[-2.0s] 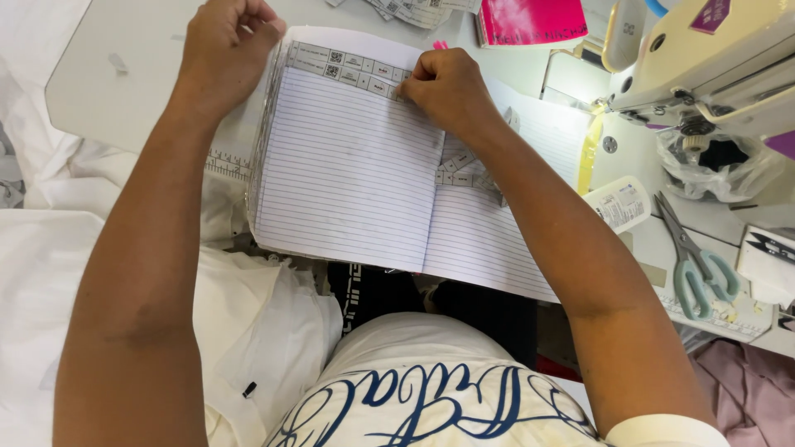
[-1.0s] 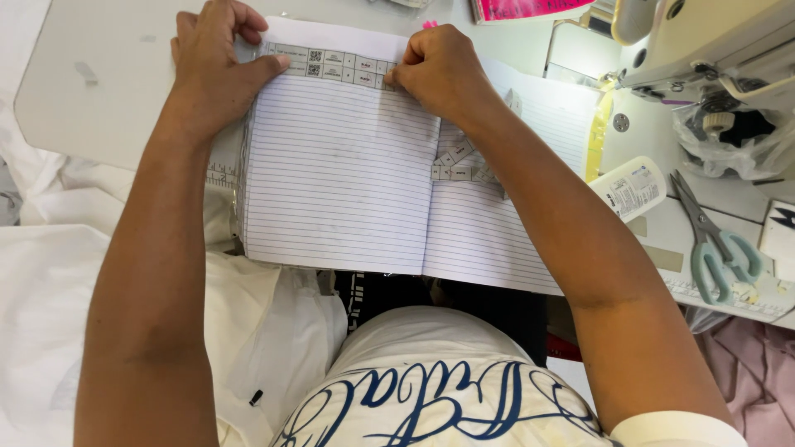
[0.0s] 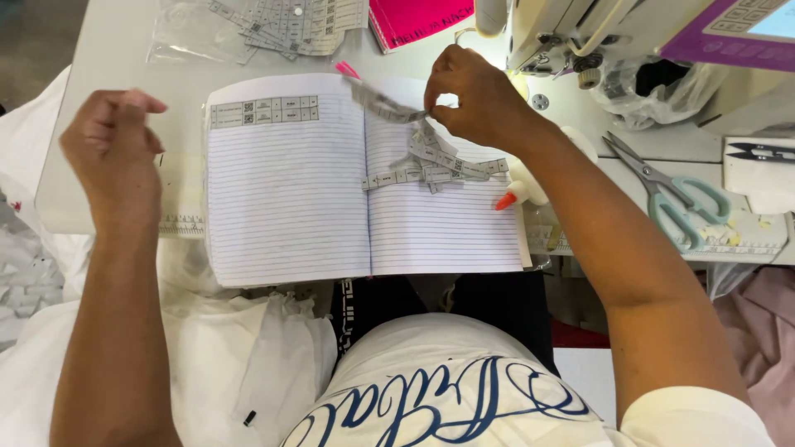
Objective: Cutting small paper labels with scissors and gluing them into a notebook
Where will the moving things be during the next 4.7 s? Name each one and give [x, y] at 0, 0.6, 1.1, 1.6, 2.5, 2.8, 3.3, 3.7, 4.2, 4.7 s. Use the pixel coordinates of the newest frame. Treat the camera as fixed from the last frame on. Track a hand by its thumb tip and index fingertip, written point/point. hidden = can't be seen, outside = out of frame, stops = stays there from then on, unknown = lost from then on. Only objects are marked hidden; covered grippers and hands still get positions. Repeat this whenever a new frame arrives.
grey printed label strip: [416, 119] [447, 147] [451, 150] [411, 120] [262, 133] [266, 132] [264, 132] stops
left hand: [137, 101]/[159, 108] [404, 135]/[419, 106] [390, 127]/[401, 122] [376, 119]/[380, 120] [213, 123]/[195, 122] [229, 125]/[205, 96] [229, 132]/[206, 100] [209, 122]/[199, 96] [230, 129]/[211, 101] [191, 109]/[202, 95]
right hand: [437, 112]/[429, 112] [497, 120]/[468, 130] [486, 132]/[473, 138] [459, 110]/[449, 107] [312, 124]/[320, 112] [345, 153]/[320, 130] [351, 154]/[316, 123] [353, 148]/[318, 121] [359, 151]/[319, 123] [358, 144]/[320, 116]

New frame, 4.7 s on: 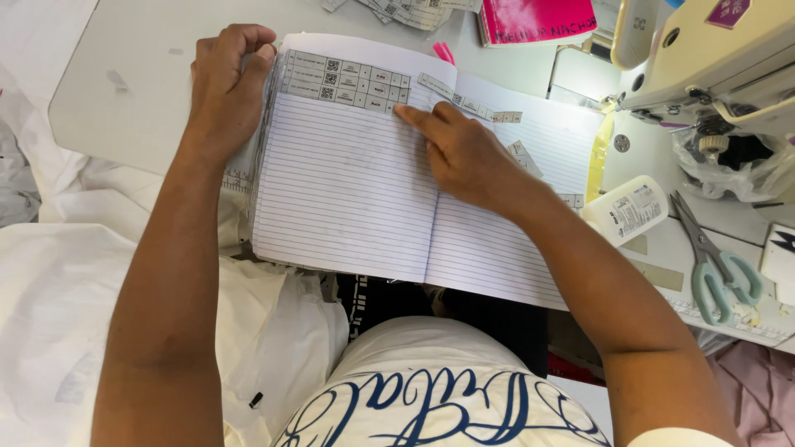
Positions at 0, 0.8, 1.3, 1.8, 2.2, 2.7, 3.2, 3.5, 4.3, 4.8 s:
grey printed label strip: [467, 104] [467, 104] [471, 172] [456, 243] [408, 228] [415, 244] [419, 241] [423, 241] [417, 246] [414, 245]
white glue bottle with orange tip: [626, 210] [626, 210] [626, 210] [616, 215] [614, 220] [563, 187] [314, 66] [304, 64] [370, 93] [432, 105]
left hand: [262, 52]/[275, 39] [236, 30]/[245, 67] [486, 169]/[500, 122] [450, 246]/[452, 241] [397, 230]/[396, 221] [387, 241]/[392, 235] [383, 240]/[394, 232] [382, 240]/[394, 232] [387, 242]/[391, 236] [391, 242]/[392, 237]
right hand: [432, 140]/[402, 99] [547, 123]/[539, 129] [528, 179]/[526, 188] [654, 255]/[643, 195] [632, 232]/[643, 206] [579, 206]/[613, 180] [315, 83]/[351, 71] [305, 79]/[330, 61] [369, 92]/[385, 56] [433, 106]/[453, 79]

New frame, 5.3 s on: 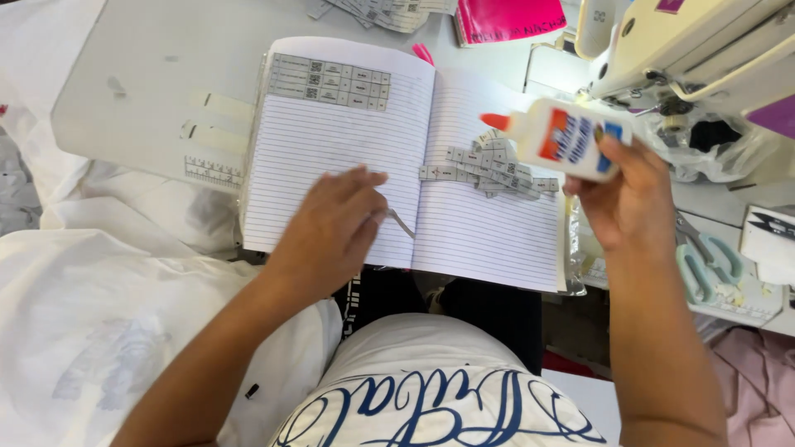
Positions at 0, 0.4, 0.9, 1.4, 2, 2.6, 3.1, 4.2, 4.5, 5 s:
grey printed label strip: [396, 219] [421, 170] [454, 239] [372, 173] [347, 243] [349, 249] [341, 249] [363, 215] stops
white glue bottle with orange tip: [569, 139] [574, 164] stops
left hand: [377, 215]/[381, 214] [400, 171]/[409, 170] [436, 235]/[443, 232] [244, 45]/[262, 29] [293, 29]/[299, 33] outside/[295, 12] [285, 25]/[282, 22] [260, 104]/[263, 55] stops
right hand: [597, 141]/[602, 142] [609, 172]/[600, 169] [461, 249]/[463, 243] [416, 181]/[411, 186] [392, 256]/[391, 257] [395, 255]/[397, 260] [391, 259]/[393, 259] [385, 117]/[379, 105] [392, 119]/[384, 110] [383, 110]/[378, 106]

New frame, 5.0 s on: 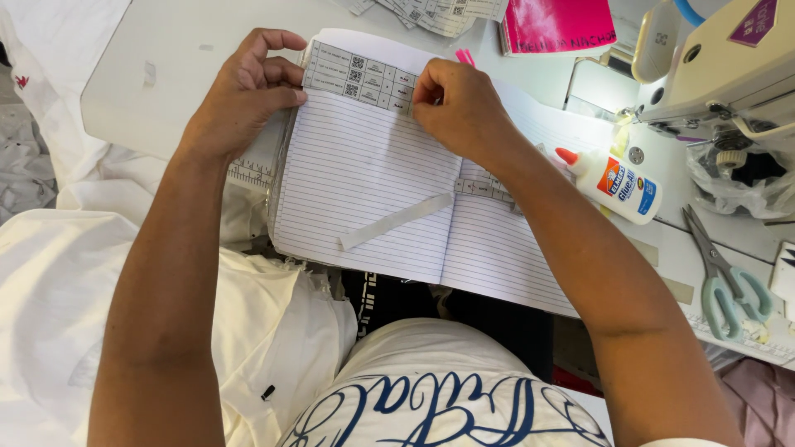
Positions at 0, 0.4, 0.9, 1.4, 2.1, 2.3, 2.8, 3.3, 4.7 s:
grey printed label strip: [366, 94] [365, 92] [359, 67] [352, 42] [304, 38] [285, 36] [268, 18] [368, 92] [369, 95]
left hand: [301, 98]/[303, 50] [304, 97]/[303, 51] [306, 98]/[304, 55] [305, 99]/[304, 58] [315, 94]/[306, 58] [313, 99]/[308, 59] [309, 101]/[302, 58] [303, 36]/[297, 41] [304, 88]/[305, 68]
right hand: [423, 112]/[419, 108] [427, 93]/[422, 81] [401, 51]/[410, 39] [355, 32]/[372, 13] [315, 9]/outside [297, 2]/outside [315, 6]/outside [426, 89]/[431, 70] [432, 109]/[432, 95]

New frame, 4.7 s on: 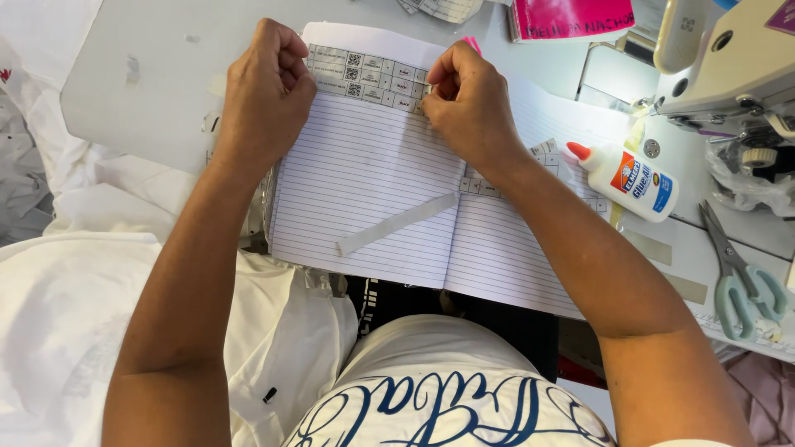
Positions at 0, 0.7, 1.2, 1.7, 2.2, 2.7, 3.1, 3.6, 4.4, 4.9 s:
grey printed label strip: [368, 93] [365, 92] [365, 95] [364, 93] [365, 94] [355, 85] [360, 76] [366, 90] stops
left hand: [299, 82]/[300, 61] [290, 58]/[280, 41] [310, 83]/[292, 47] [307, 84]/[293, 47] [311, 83]/[291, 45] [289, 68]/[282, 39] [302, 71]/[288, 40] [313, 79]/[293, 49] [314, 75]/[298, 52] [312, 76]/[299, 53]
right hand: [435, 102]/[435, 88] [426, 105]/[431, 88] [424, 103]/[432, 87] [418, 103]/[434, 84] [456, 124]/[418, 102] [459, 122]/[424, 92] [428, 107]/[410, 85] [442, 124]/[420, 106] stops

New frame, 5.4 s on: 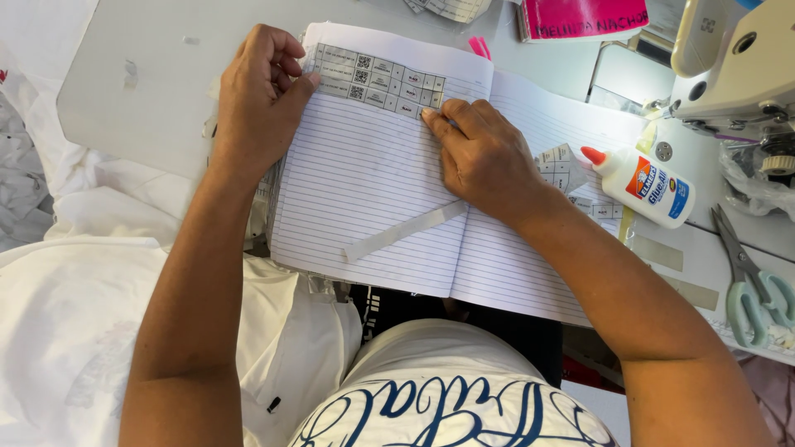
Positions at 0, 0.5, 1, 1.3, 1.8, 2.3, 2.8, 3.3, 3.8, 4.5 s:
left hand: [312, 80]/[300, 63] [312, 80]/[301, 64] [313, 79]/[302, 64] [312, 80]/[301, 64] [311, 80]/[300, 64] [311, 82]/[298, 64] [309, 82]/[299, 63] [280, 64]/[294, 42] [280, 67]/[294, 47] [398, 220]/[406, 210]
right hand: [442, 128]/[428, 109] [447, 131]/[429, 108] [462, 139]/[435, 115] [462, 140]/[438, 114] [447, 119]/[434, 110] [433, 98]/[433, 110] [431, 103]/[438, 111] [444, 123]/[414, 93] [493, 134]/[462, 124] [435, 210]/[445, 213]

